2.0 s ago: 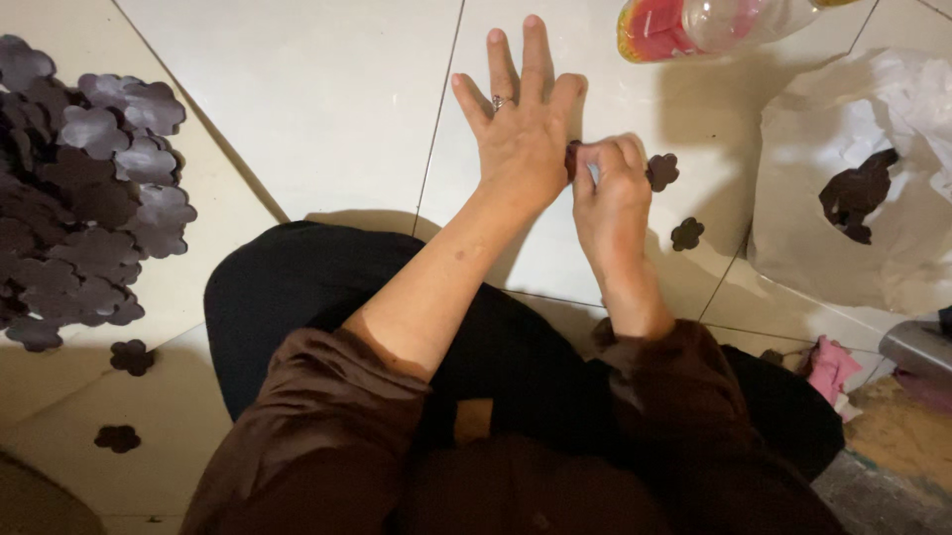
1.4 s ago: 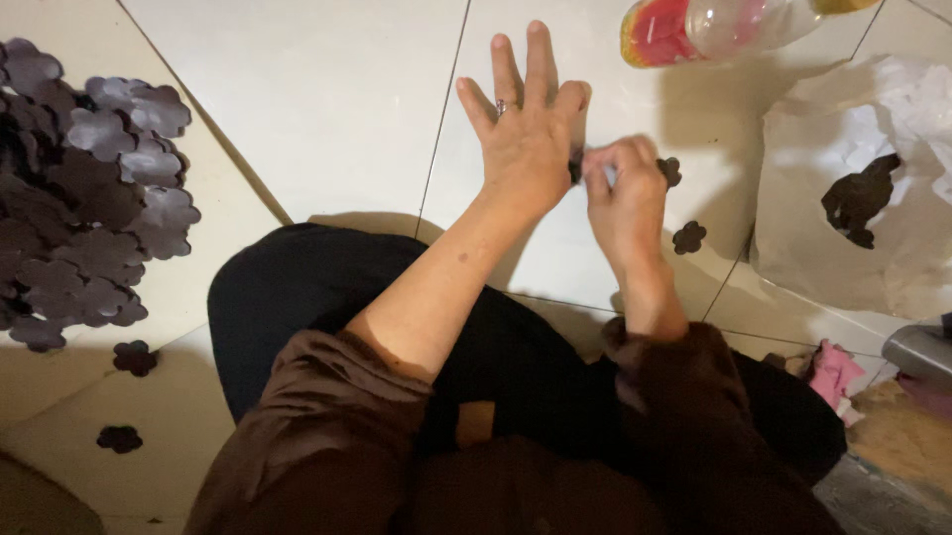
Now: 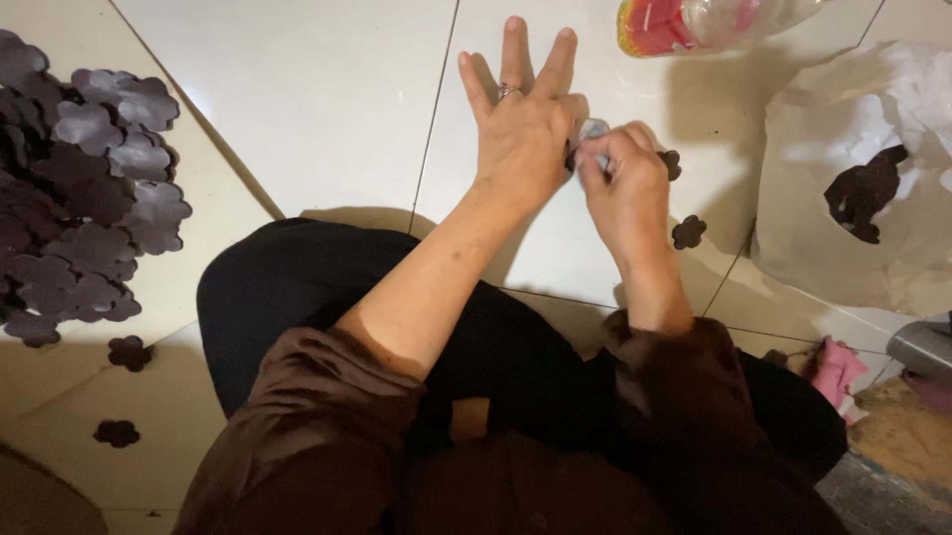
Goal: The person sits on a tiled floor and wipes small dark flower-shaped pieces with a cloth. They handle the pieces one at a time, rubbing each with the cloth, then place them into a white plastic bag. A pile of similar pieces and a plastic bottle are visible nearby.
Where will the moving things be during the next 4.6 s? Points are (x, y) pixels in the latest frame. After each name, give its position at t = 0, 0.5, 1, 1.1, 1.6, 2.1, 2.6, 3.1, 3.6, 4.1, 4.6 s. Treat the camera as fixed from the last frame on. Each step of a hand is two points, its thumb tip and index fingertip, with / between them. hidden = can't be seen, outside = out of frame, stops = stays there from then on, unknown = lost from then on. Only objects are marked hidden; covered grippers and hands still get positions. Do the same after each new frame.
small grey cloth: (593, 137) (596, 126) (617, 111) (599, 125) (604, 115) (607, 103) (596, 143) (615, 134) (634, 128) (605, 127) (612, 137)
left hand: (562, 129)/(561, 131) (560, 129)/(560, 131) (564, 139)/(564, 50) (563, 147)/(560, 38) (560, 148)/(560, 32) (560, 147)/(557, 32) (557, 138)/(571, 34) (563, 125)/(557, 131) (570, 136)/(565, 146) (560, 121)/(555, 127) (565, 131)/(561, 139)
right hand: (580, 159)/(588, 152) (587, 140)/(596, 142) (602, 126)/(616, 131) (597, 134)/(603, 139) (597, 129)/(607, 130) (600, 114)/(610, 117) (587, 158)/(597, 164) (607, 146)/(615, 142) (635, 129)/(647, 130) (604, 138)/(612, 137) (605, 145)/(611, 144)

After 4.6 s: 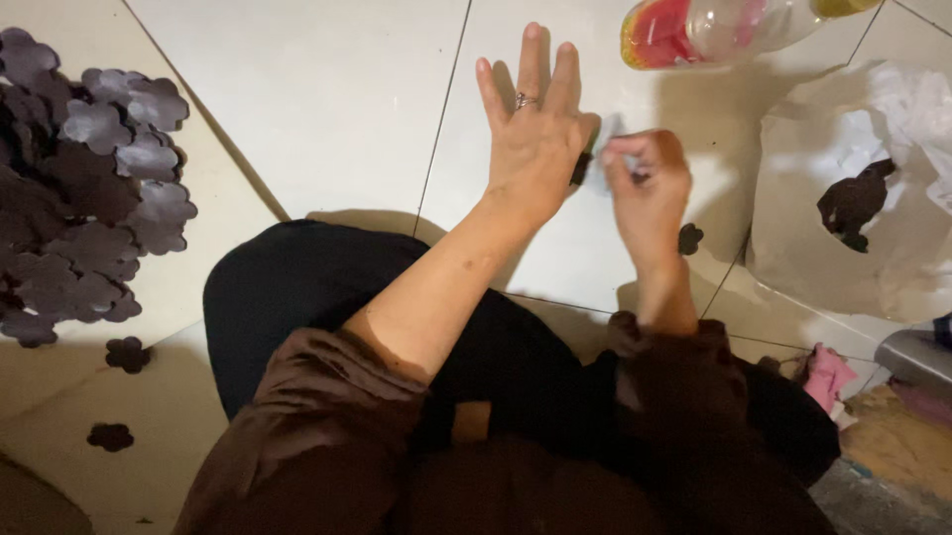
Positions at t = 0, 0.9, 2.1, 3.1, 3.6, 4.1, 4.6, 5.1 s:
small grey cloth: (613, 146) (623, 153) (596, 148) (616, 116) (624, 121) (623, 130) (613, 118) (621, 124)
left hand: (567, 139)/(563, 147) (570, 148)/(560, 153) (555, 136)/(557, 140) (595, 122)/(611, 98) (630, 129)/(627, 109) (621, 128)/(618, 116) (598, 104)/(608, 92) (616, 127)/(629, 83)
right hand: (606, 153)/(611, 152) (623, 165)/(631, 157) (591, 170)/(593, 163) (629, 138)/(633, 122) (635, 139)/(658, 98) (632, 131)/(657, 125) (637, 150)/(637, 135) (647, 142)/(653, 90)

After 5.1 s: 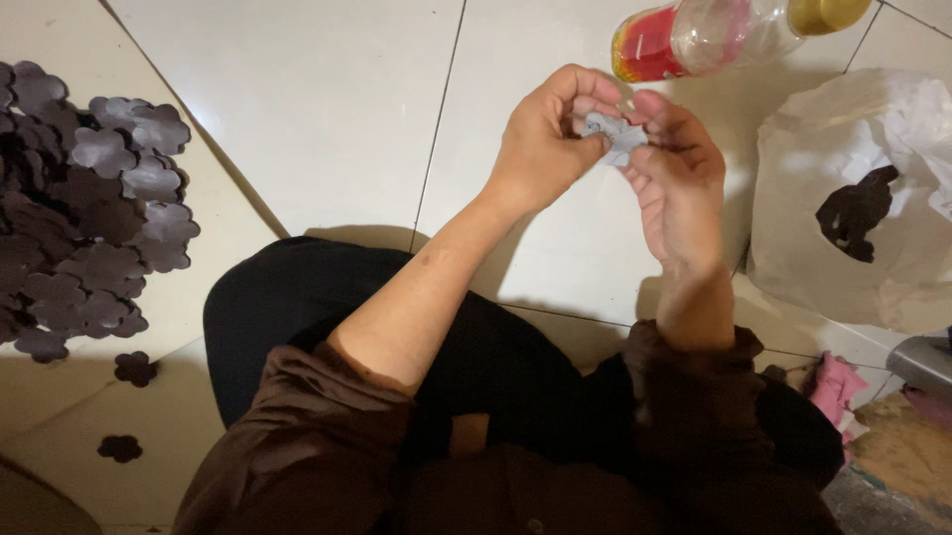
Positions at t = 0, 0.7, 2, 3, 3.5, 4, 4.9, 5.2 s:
small grey cloth: (614, 137) (629, 135) (622, 129) (582, 164) (583, 165) (583, 170) (586, 150) (573, 171)
left hand: (609, 140)/(620, 97) (611, 152)/(623, 132) (600, 148)/(619, 117) (551, 158)/(554, 151) (551, 152)/(556, 144) (555, 153)/(556, 143) (558, 137)/(549, 105) (532, 134)/(541, 86)
right hand: (640, 154)/(645, 103) (640, 138)/(663, 110) (619, 146)/(640, 129) (577, 171)/(588, 175) (582, 184)/(585, 171) (573, 179)/(583, 180) (575, 153)/(580, 156) (560, 194)/(567, 199)

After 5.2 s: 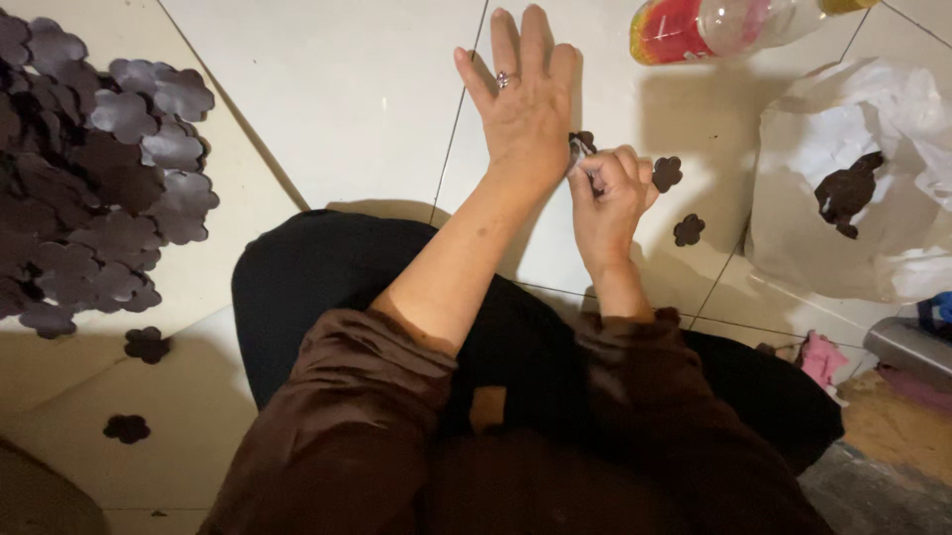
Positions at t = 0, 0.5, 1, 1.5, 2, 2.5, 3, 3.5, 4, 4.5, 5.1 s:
small grey cloth: (585, 152) (618, 159) (593, 169) (658, 132) (640, 123) (672, 124) (672, 119) (669, 111) (650, 130) (634, 129) (628, 129)
dark flower-shaped piece: (580, 146) (583, 146) (583, 141) (600, 133) (604, 148) (634, 135) (636, 130) (653, 159) (625, 159) (612, 157) (607, 151)
left hand: (545, 114)/(557, 66) (548, 125)/(559, 82) (565, 124)/(575, 73) (595, 129)/(598, 112) (595, 137)/(609, 126) (635, 130)/(640, 130) (637, 129)/(653, 114) (645, 152)/(662, 141) (625, 148)/(643, 145) (614, 147)/(636, 136) (610, 147)/(630, 140)
right hand: (571, 174)/(579, 178) (617, 168)/(627, 178) (592, 178)/(601, 176) (660, 136)/(678, 125) (659, 133)/(656, 110) (653, 124)/(657, 127) (715, 119)/(688, 107) (688, 107)/(667, 107) (638, 122)/(630, 118) (622, 135)/(620, 109) (621, 140)/(619, 106)

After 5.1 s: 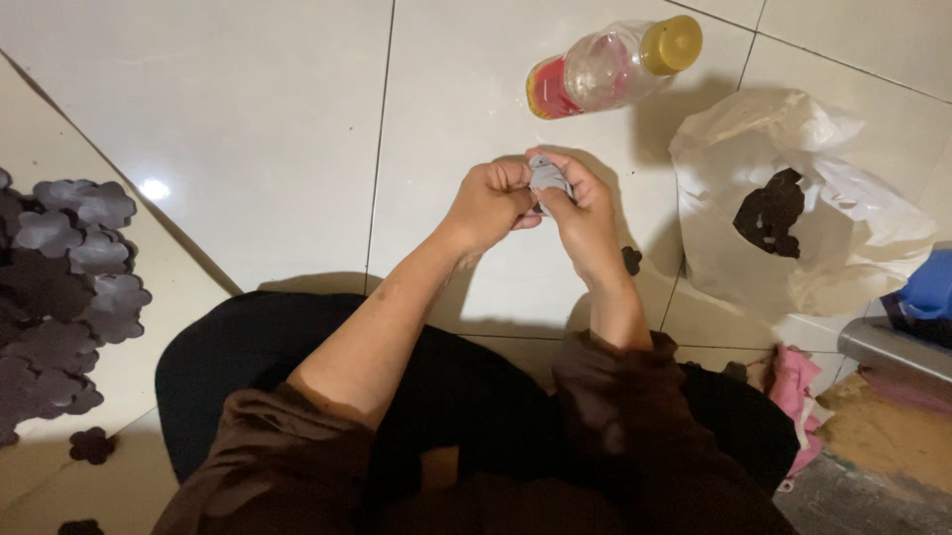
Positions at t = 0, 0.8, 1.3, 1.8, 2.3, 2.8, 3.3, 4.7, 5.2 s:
small grey cloth: (549, 177) (551, 174) (556, 167) (552, 167) (553, 163) (551, 162) (546, 160) (551, 150) (555, 153)
dark flower-shaped piece: (534, 199) (537, 201) (538, 185) (533, 183) (529, 178) (529, 178) (525, 177) (532, 179) (535, 180)
left hand: (536, 195)/(554, 186) (533, 203)/(549, 205) (529, 198)/(553, 179) (527, 195)/(548, 172) (526, 188)/(543, 161) (525, 185)/(542, 160) (522, 180)/(541, 156) (522, 187)/(543, 162) (524, 186)/(542, 170)
right hand: (544, 188)/(536, 158) (548, 175)/(534, 165) (554, 173)/(537, 154) (548, 175)/(534, 156) (547, 174)/(534, 159) (546, 177)/(531, 158) (543, 176)/(533, 153) (548, 163)/(535, 153) (551, 162)/(540, 159)

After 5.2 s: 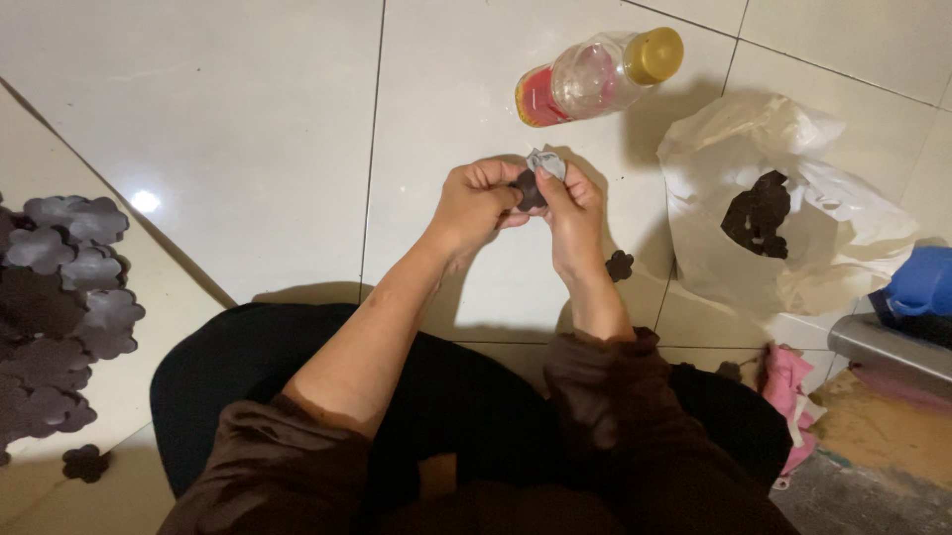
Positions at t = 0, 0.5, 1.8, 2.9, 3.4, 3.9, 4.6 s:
dark flower-shaped piece: (528, 189) (522, 182) (532, 188) (550, 201) (538, 186) (535, 188) (519, 172)
left hand: (517, 195)/(534, 179) (512, 186)/(531, 164) (520, 196)/(540, 181) (536, 197)/(560, 181) (524, 190)/(547, 171) (521, 192)/(543, 178) (511, 166)/(527, 157)
right hand: (543, 171)/(532, 168) (553, 166)/(530, 160) (556, 156)/(531, 167) (579, 148)/(556, 148) (567, 156)/(538, 155) (563, 160)/(535, 160) (579, 154)/(562, 141)

